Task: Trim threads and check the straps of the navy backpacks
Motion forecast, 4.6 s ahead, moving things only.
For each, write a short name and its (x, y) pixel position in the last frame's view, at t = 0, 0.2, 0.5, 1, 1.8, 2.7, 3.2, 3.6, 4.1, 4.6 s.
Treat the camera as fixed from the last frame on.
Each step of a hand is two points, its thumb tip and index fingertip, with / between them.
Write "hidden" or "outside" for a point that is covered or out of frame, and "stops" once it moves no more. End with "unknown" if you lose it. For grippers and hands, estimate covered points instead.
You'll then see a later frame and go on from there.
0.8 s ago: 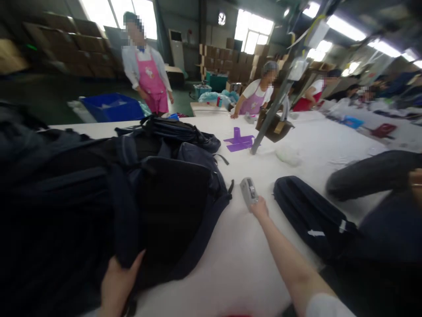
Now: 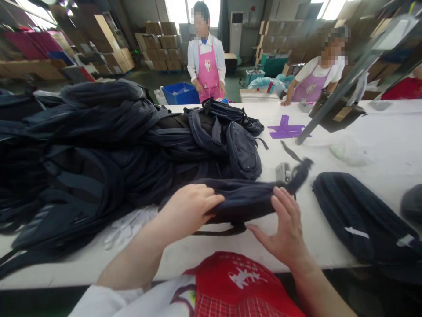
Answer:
navy backpack: (234, 203) (230, 219) (245, 210) (262, 215) (224, 200) (220, 199) (218, 197) (228, 198) (222, 200) (221, 200)
left hand: (214, 215)/(222, 205) (235, 228)/(242, 215) (203, 190)/(195, 172) (222, 204)/(220, 197) (202, 213)/(198, 200) (194, 223)/(192, 221) (246, 236)/(248, 239) (258, 234)/(257, 248) (258, 238)/(252, 253) (256, 243)/(249, 254)
right hand: (253, 221)/(269, 196) (247, 227)/(249, 202) (269, 221)/(277, 202) (289, 226)/(295, 215) (251, 225)/(254, 217) (288, 230)/(274, 226) (266, 213)/(257, 202) (272, 195)/(263, 194) (290, 179)/(286, 177) (289, 179)/(287, 178)

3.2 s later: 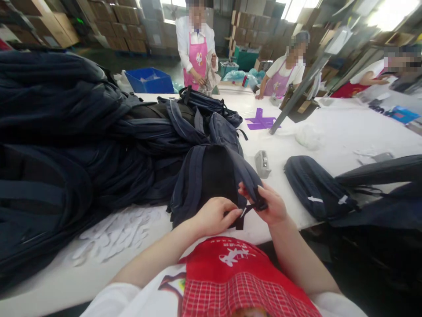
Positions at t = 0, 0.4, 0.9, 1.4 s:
navy backpack: (210, 183) (223, 182) (214, 186) (211, 188)
left hand: (242, 211)/(242, 214) (250, 209)/(249, 221) (249, 214)/(245, 228) (246, 220)/(241, 231)
right hand: (258, 188)/(249, 181) (261, 173)/(254, 173) (274, 159)/(270, 158) (272, 159)/(270, 160)

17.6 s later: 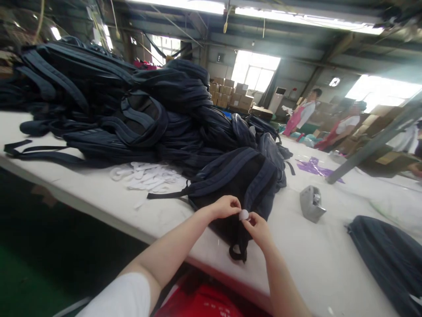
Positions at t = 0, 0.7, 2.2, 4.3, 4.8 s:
left hand: (240, 212)/(240, 211) (234, 215)/(236, 209) (250, 216)/(251, 218) unknown
right hand: (243, 219)/(245, 223) (248, 222)/(248, 223) (251, 222)/(247, 220) (252, 216)/(250, 216) (255, 221)/(253, 222)

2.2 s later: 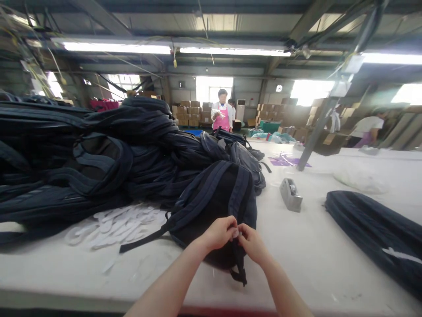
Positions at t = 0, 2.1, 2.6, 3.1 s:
right hand: (240, 237)/(236, 236) (240, 230)/(238, 231) (242, 234)/(241, 237) (246, 226)/(246, 233)

